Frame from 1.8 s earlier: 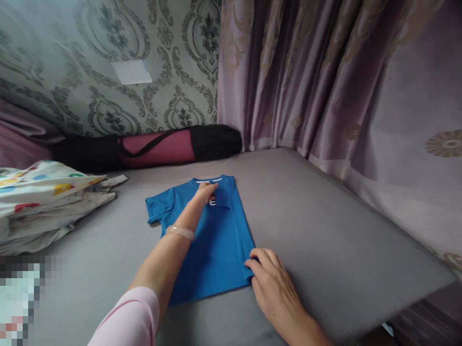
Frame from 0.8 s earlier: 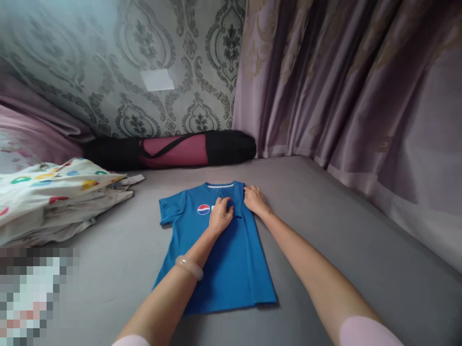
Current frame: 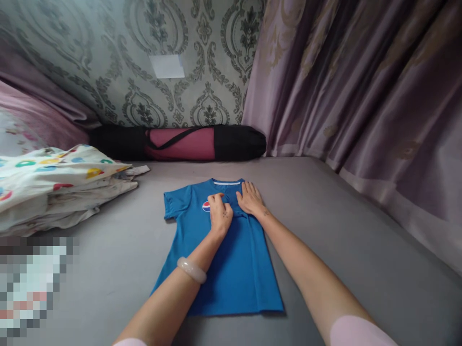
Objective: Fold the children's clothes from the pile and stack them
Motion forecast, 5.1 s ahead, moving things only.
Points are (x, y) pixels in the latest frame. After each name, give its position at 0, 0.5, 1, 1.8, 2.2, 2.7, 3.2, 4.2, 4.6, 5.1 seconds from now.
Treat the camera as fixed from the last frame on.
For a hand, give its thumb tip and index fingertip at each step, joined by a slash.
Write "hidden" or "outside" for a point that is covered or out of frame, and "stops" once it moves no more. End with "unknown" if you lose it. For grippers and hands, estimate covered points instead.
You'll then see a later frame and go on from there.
blue children's T-shirt: (222, 244) (223, 244) (223, 238) (220, 240) (223, 238) (219, 241) (217, 243) (217, 240) (217, 240) (217, 236)
left hand: (223, 204)/(225, 195) (219, 202)/(220, 196) (233, 201)/(232, 197) (232, 202)/(232, 199) (228, 201)/(227, 198) (237, 263)/(241, 258) (261, 314)/(263, 312) (180, 249)/(176, 250) (175, 253)/(170, 256) (181, 259)/(176, 264)
right hand: (238, 192)/(244, 182) (224, 198)/(226, 187) (242, 202)/(244, 191) (238, 319)/(234, 274) (251, 248)/(249, 224) (259, 265)/(248, 273) (258, 272)/(253, 281) (234, 238)/(235, 243) (176, 198)/(173, 205) (162, 203)/(167, 193)

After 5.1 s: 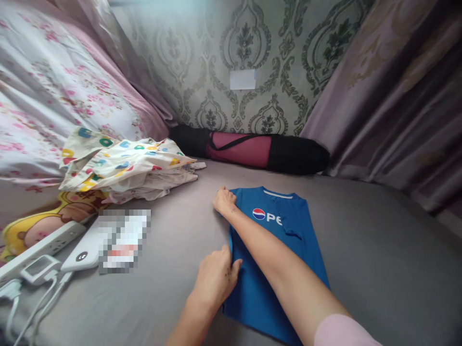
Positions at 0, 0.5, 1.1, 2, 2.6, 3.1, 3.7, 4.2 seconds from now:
blue children's T-shirt: (269, 250) (276, 257) (283, 257) stops
left hand: (236, 261)/(230, 265) (247, 269)/(245, 270) (262, 287)/(262, 281) (264, 292)/(269, 285) (264, 288)/(274, 283) (285, 341)/(277, 310) (286, 330)/(284, 336) (273, 301)/(275, 306)
right hand: (217, 200)/(221, 192) (246, 185)/(248, 187) (272, 198)/(273, 205) (274, 199)/(279, 195) (283, 194)/(283, 192) (280, 224)/(271, 223) (265, 207)/(272, 196) (250, 201)/(254, 191)

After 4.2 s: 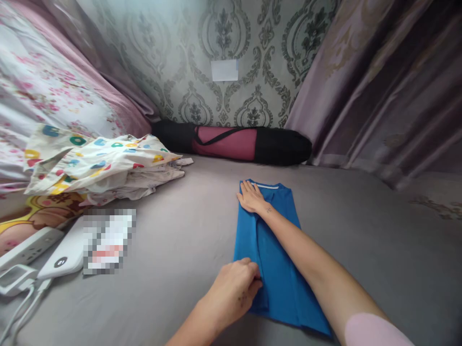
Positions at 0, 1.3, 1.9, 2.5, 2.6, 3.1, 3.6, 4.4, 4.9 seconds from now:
left hand: (258, 281)/(260, 286) (239, 233)/(237, 241) (226, 226)/(225, 230) (229, 229)/(227, 232) (231, 230)/(229, 233) (266, 271)/(258, 243) (268, 271)/(262, 249) (264, 263)/(256, 238) (269, 278)/(256, 247)
right hand: (238, 193)/(242, 184) (250, 197)/(257, 188) (232, 237)/(230, 217) outside/(217, 304) outside/(213, 334) (279, 266)/(284, 242) (288, 230)/(280, 227) (294, 240)/(292, 221) (285, 285)/(282, 253)

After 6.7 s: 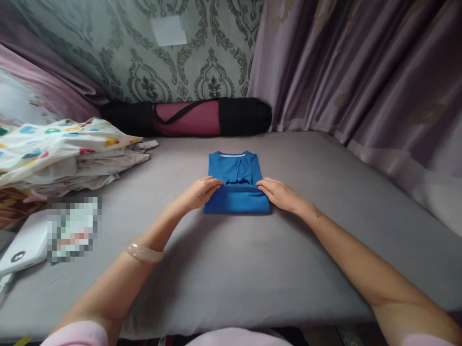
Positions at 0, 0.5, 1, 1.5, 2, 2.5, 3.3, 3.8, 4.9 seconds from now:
blue children's T-shirt: (236, 185) (235, 182) (235, 182) (235, 182) (235, 182) (235, 182) (235, 182) (236, 183) (239, 206)
left hand: (221, 185)/(225, 186) (231, 202)/(232, 190) (221, 206)/(224, 192) (213, 200)/(212, 187) (208, 196)/(207, 186) (203, 192)/(203, 184) (222, 214)/(221, 194) (218, 212)/(219, 207) (202, 230)/(221, 222)
right hand: (259, 187)/(255, 191) (241, 205)/(238, 191) (243, 212)/(244, 194) (251, 202)/(247, 184) (245, 207)/(233, 195) (216, 207)/(206, 195) (238, 203)/(231, 188) (261, 213)/(255, 205) (287, 229)/(269, 230)

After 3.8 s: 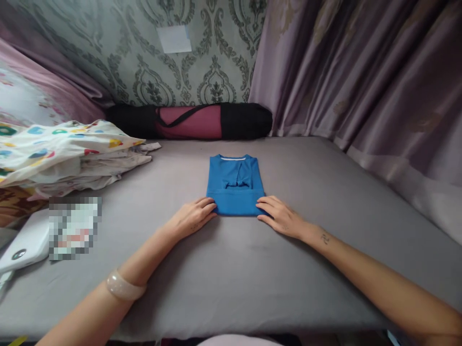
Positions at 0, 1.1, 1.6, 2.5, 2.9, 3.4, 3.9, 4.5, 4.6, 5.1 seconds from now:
blue children's T-shirt: (235, 186) (238, 209) (235, 196) (236, 190) (228, 191) (228, 191) (228, 191) (228, 191) (228, 191) (233, 190)
left hand: (217, 214)/(218, 210) (200, 232)/(220, 224) (209, 180)/(210, 184) (209, 177)/(204, 176) (224, 200)/(216, 185) (203, 195)/(198, 187) (196, 191)/(195, 185) (213, 187)/(210, 179) (225, 188)/(221, 177) (213, 176)/(209, 177)
right hand: (260, 216)/(254, 209) (285, 233)/(267, 234) (264, 182)/(261, 184) (262, 174)/(263, 178) (235, 190)/(241, 179) (215, 188)/(217, 176) (203, 185)/(207, 175) (228, 183)/(233, 172) (234, 185)/(238, 174) (258, 176)/(260, 180)

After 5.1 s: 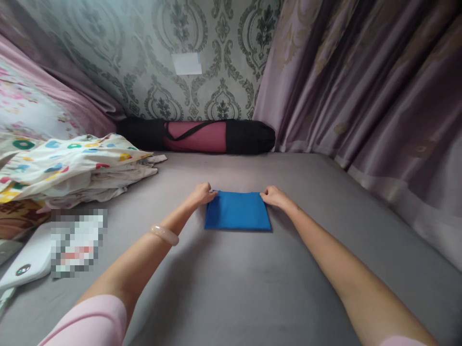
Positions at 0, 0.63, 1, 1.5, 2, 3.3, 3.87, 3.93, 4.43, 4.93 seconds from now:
blue children's T-shirt: (238, 210) (240, 210) (240, 206) (244, 194) (239, 208) (239, 209) (239, 209) (239, 209) (239, 209) (266, 202)
left hand: (217, 192)/(213, 192) (222, 196)/(217, 192) (221, 186)/(222, 180) (211, 198)/(225, 192) (218, 203)/(225, 200) (192, 205)/(198, 197) (198, 206)/(201, 200) (199, 206)/(201, 200) (200, 208)/(201, 201) (202, 211)/(204, 204)
right hand: (261, 193)/(262, 197) (259, 201)/(262, 201) (260, 194)/(257, 191) (273, 201)/(264, 202) (261, 202)/(252, 199) (207, 209)/(206, 197) (267, 198)/(268, 206) (267, 200)/(269, 208) (254, 204)/(258, 200) (281, 194)/(282, 183)

